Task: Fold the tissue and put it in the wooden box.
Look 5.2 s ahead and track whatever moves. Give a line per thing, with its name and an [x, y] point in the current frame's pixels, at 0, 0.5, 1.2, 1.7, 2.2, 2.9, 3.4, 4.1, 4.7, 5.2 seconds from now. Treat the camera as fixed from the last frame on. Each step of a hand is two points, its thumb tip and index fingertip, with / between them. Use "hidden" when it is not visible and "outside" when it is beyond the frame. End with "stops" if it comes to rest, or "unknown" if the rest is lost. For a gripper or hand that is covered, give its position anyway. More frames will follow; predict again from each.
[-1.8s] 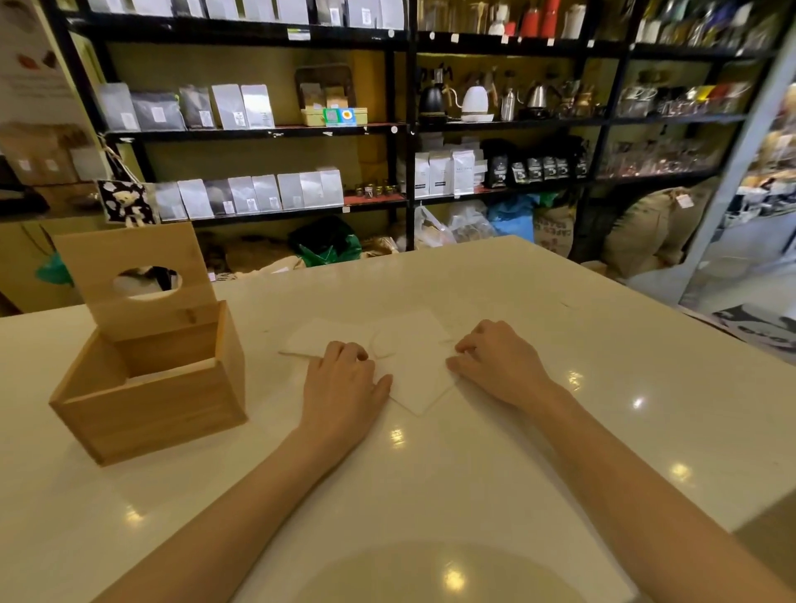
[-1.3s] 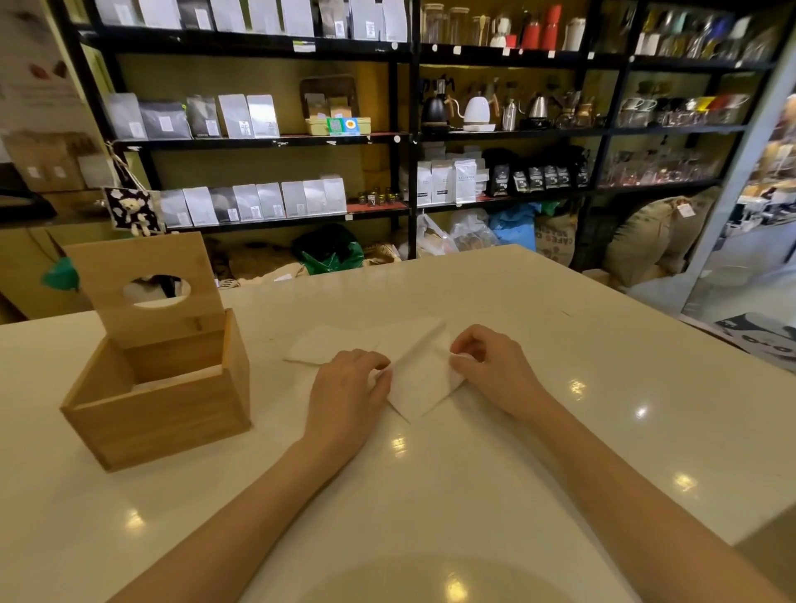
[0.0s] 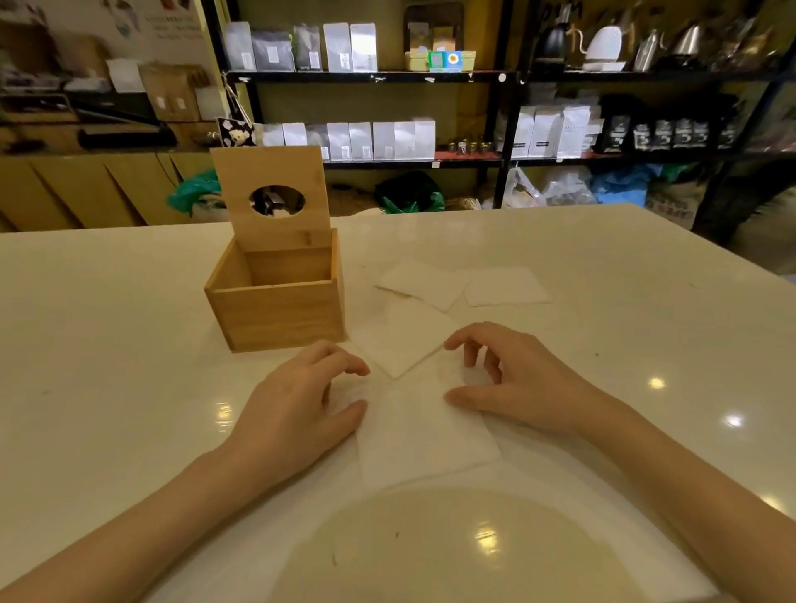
white folded tissue: [400, 337] [400, 337] [405, 335] [416, 286] [421, 428] [424, 424] [418, 427] [406, 429] stops
white folded tissue: [424, 283] [424, 283] [424, 283] [424, 283] [424, 283] [424, 283] [424, 283] [424, 283] [438, 287] [448, 258]
left hand: [372, 396]/[378, 367] [384, 316]/[379, 295] [373, 310]/[378, 299] [374, 243]/[381, 240] [373, 406]/[385, 401] [368, 392]/[371, 387] [356, 381]/[365, 384] [423, 255]/[425, 240] [409, 264]/[418, 261] [419, 248]/[423, 226]
right hand: [445, 392]/[441, 352] [420, 294]/[399, 279] [425, 303]/[423, 299] [465, 248]/[462, 233] [452, 386]/[450, 390] [454, 373]/[453, 378] [449, 369]/[443, 364] [454, 266]/[457, 248] [450, 275]/[444, 268] [461, 263]/[459, 253]

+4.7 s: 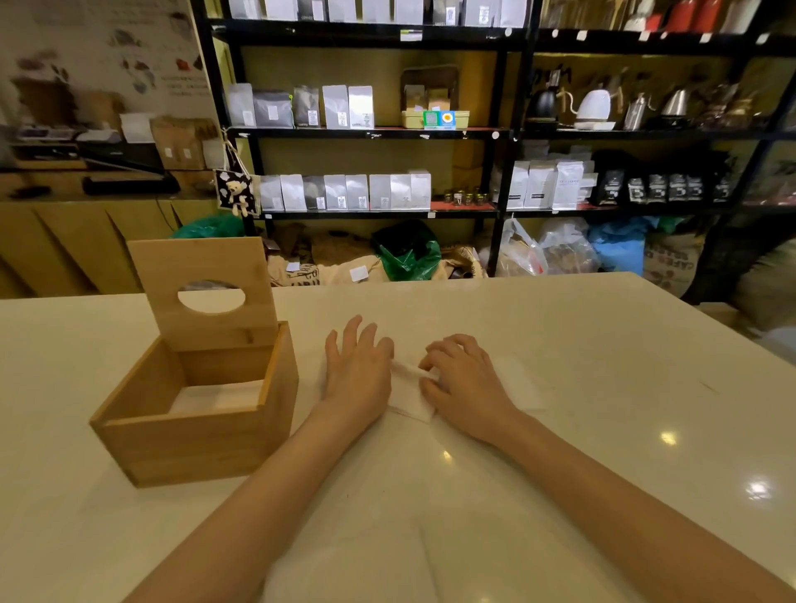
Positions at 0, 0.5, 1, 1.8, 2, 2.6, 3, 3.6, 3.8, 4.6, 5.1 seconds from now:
white folded tissue: [408, 389] [416, 363] [399, 491] [369, 591] [370, 594] [363, 598] [352, 581] stops
white folded tissue: [516, 383] [516, 383] [516, 383] [516, 383] [516, 383] [516, 383] [516, 383] [516, 383] [500, 379] [499, 359] [376, 580]
left hand: [377, 356]/[389, 349] [381, 351]/[386, 324] [315, 488]/[330, 471] [292, 583]/[295, 566] [291, 584]/[294, 568] [315, 564]/[319, 566] [457, 407]/[462, 393] [468, 357]/[461, 348] [466, 358]/[462, 347] [453, 334]/[455, 330] [320, 491]/[326, 503]
right hand: [423, 373]/[418, 360] [431, 368]/[429, 357] [433, 449]/[428, 452] [407, 578]/[402, 546] [408, 584]/[397, 541] [400, 569]/[394, 557] [499, 448]/[489, 430] [532, 359]/[527, 340] [529, 363]/[526, 351] [524, 318]/[525, 325] [427, 476]/[426, 451]

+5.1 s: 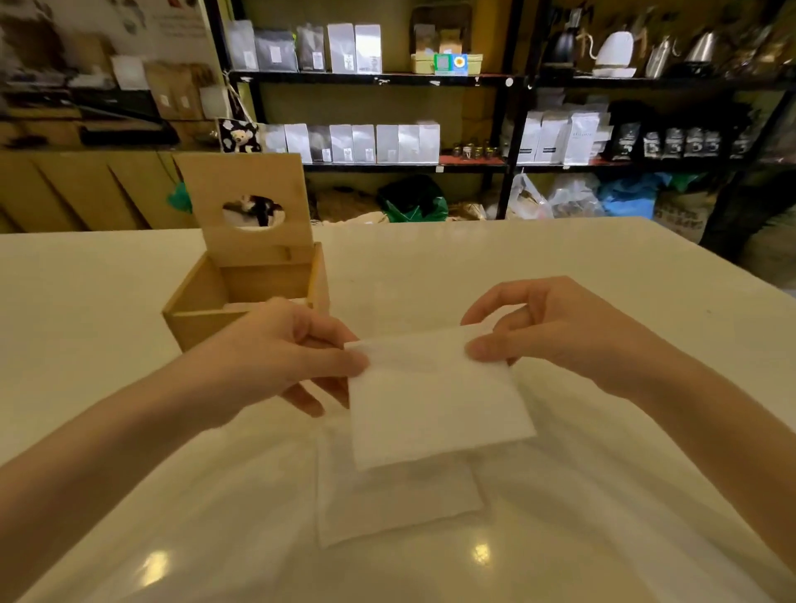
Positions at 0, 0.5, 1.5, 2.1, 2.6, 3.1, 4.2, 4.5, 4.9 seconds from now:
white folded tissue: [435, 395] [382, 483] [386, 487] [375, 472] [316, 418] [166, 259] [242, 295] [231, 286] [241, 295]
left hand: [371, 362]/[376, 371] [335, 440]/[340, 440] [351, 449]/[365, 403] [347, 437]/[346, 427] [306, 412]/[305, 397] [191, 257]/[188, 260] [239, 284]/[230, 286] [236, 264]/[224, 286] [250, 263]/[237, 299]
right hand: [463, 350]/[460, 333] [426, 407]/[429, 416] [422, 442]/[405, 409] [420, 431]/[418, 415] [378, 386]/[379, 379] [266, 256]/[260, 256] [307, 272]/[310, 282] [302, 264]/[297, 279] [310, 284]/[319, 302]

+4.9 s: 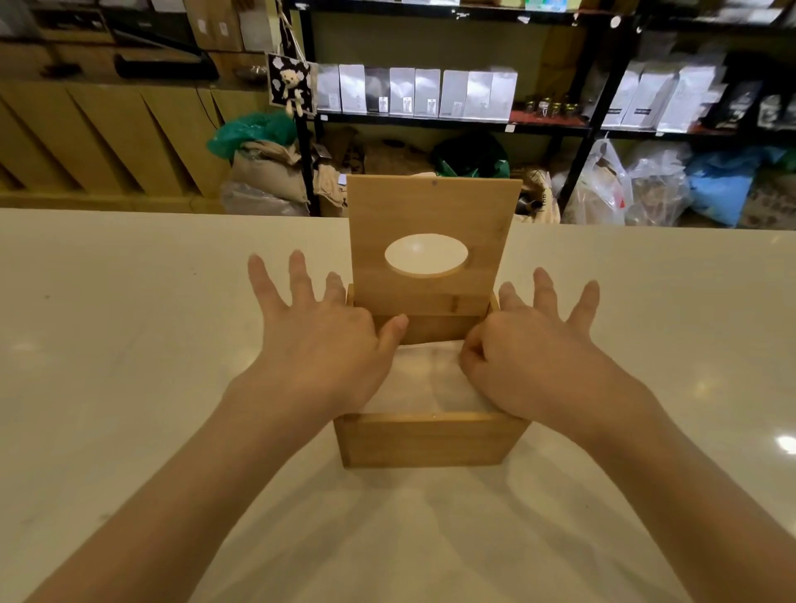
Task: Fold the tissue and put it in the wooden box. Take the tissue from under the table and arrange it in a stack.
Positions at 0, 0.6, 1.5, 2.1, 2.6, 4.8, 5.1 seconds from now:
left hand: [405, 311]/[366, 337] [412, 330]/[363, 363] unknown
right hand: [474, 339]/[473, 354] [448, 368]/[488, 395] unknown

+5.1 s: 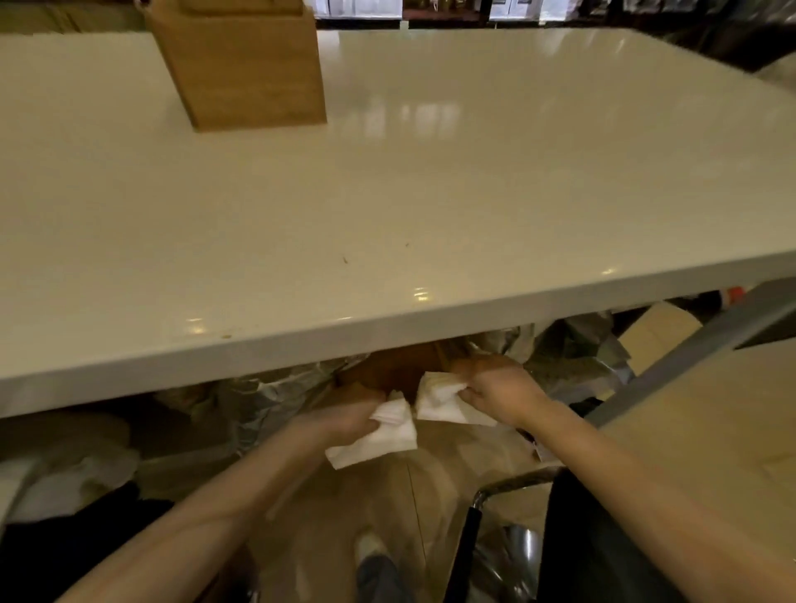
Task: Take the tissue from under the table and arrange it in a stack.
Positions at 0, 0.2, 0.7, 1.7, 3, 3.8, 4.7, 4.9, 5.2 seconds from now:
stack of white tissues: [376, 436] [380, 481] [189, 535] [215, 173] [223, 192] stops
stack of white tissues: [448, 400] [476, 428] [522, 445] [402, 166] [393, 183] [410, 113] [213, 144] [218, 159] [222, 162]
left hand: [380, 420]/[386, 399] [396, 457]/[386, 456] [253, 467]/[239, 458] [257, 159]/[261, 154] [375, 167]/[376, 136] [381, 85]/[387, 59] [146, 117]/[172, 130] [163, 142]/[159, 137] [145, 101]/[171, 107]
right hand: [455, 386]/[447, 374] [476, 409]/[467, 400] [525, 428]/[472, 404] [362, 120]/[384, 112] [397, 160]/[369, 118] [424, 61]/[411, 59] [244, 93]/[240, 102] [243, 115]/[272, 126] [250, 108]/[255, 105]

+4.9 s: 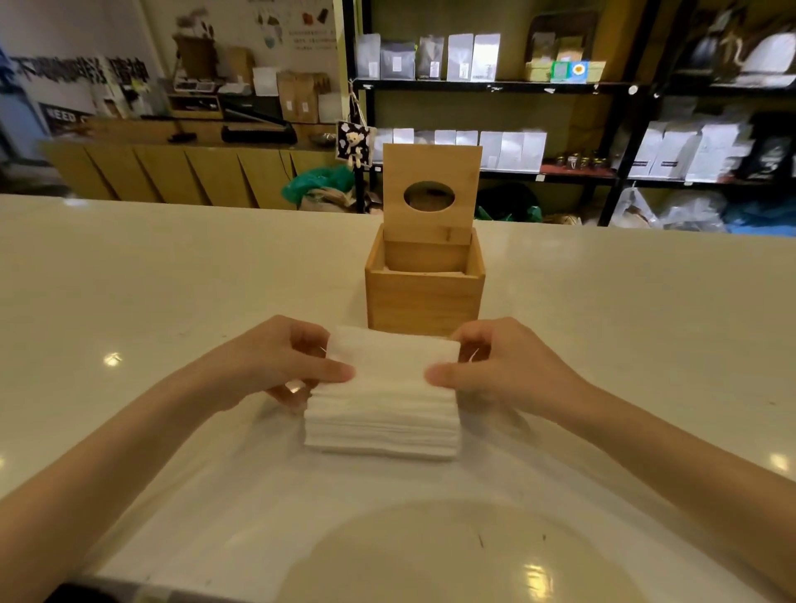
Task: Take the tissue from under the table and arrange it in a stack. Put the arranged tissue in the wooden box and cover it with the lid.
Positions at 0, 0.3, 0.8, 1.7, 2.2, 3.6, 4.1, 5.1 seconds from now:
stack of white tissues: [381, 444] [381, 444] [382, 449] [431, 297] [430, 259] hidden hidden hidden
stack of white tissues: [386, 378] [387, 379] [388, 387] [435, 245] [431, 218] [424, 270] [429, 281] [428, 274]
left hand: [354, 373]/[351, 363] [357, 366]/[364, 336] [361, 397]/[379, 345] [381, 255]/[400, 246] [407, 184]/[393, 207] [404, 253]/[388, 260] [409, 261]/[387, 269] [413, 282]/[408, 250]
right hand: [418, 368]/[434, 363] [423, 360]/[422, 332] [417, 395]/[404, 354] [491, 260]/[470, 239] [459, 201]/[467, 203] [446, 254]/[457, 265] [447, 262]/[461, 269] [447, 281]/[443, 245]

